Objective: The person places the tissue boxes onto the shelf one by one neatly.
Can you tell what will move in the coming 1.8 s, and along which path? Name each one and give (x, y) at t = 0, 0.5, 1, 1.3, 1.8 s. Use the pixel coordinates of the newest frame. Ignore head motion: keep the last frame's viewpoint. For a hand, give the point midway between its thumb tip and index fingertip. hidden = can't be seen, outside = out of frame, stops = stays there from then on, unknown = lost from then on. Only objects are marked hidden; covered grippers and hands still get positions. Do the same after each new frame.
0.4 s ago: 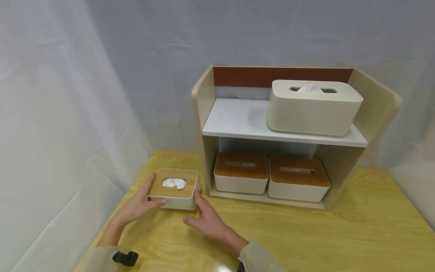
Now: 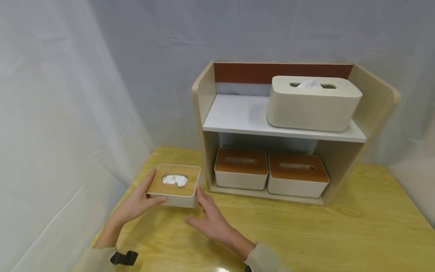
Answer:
white tissue box with light wooden lid: (175, 186) (183, 181) (197, 169) (205, 163) (218, 142)
left hand: (158, 179) (165, 176) (173, 165) (180, 157) (191, 136)
right hand: (188, 197) (200, 194) (218, 182) (227, 173) (244, 155)

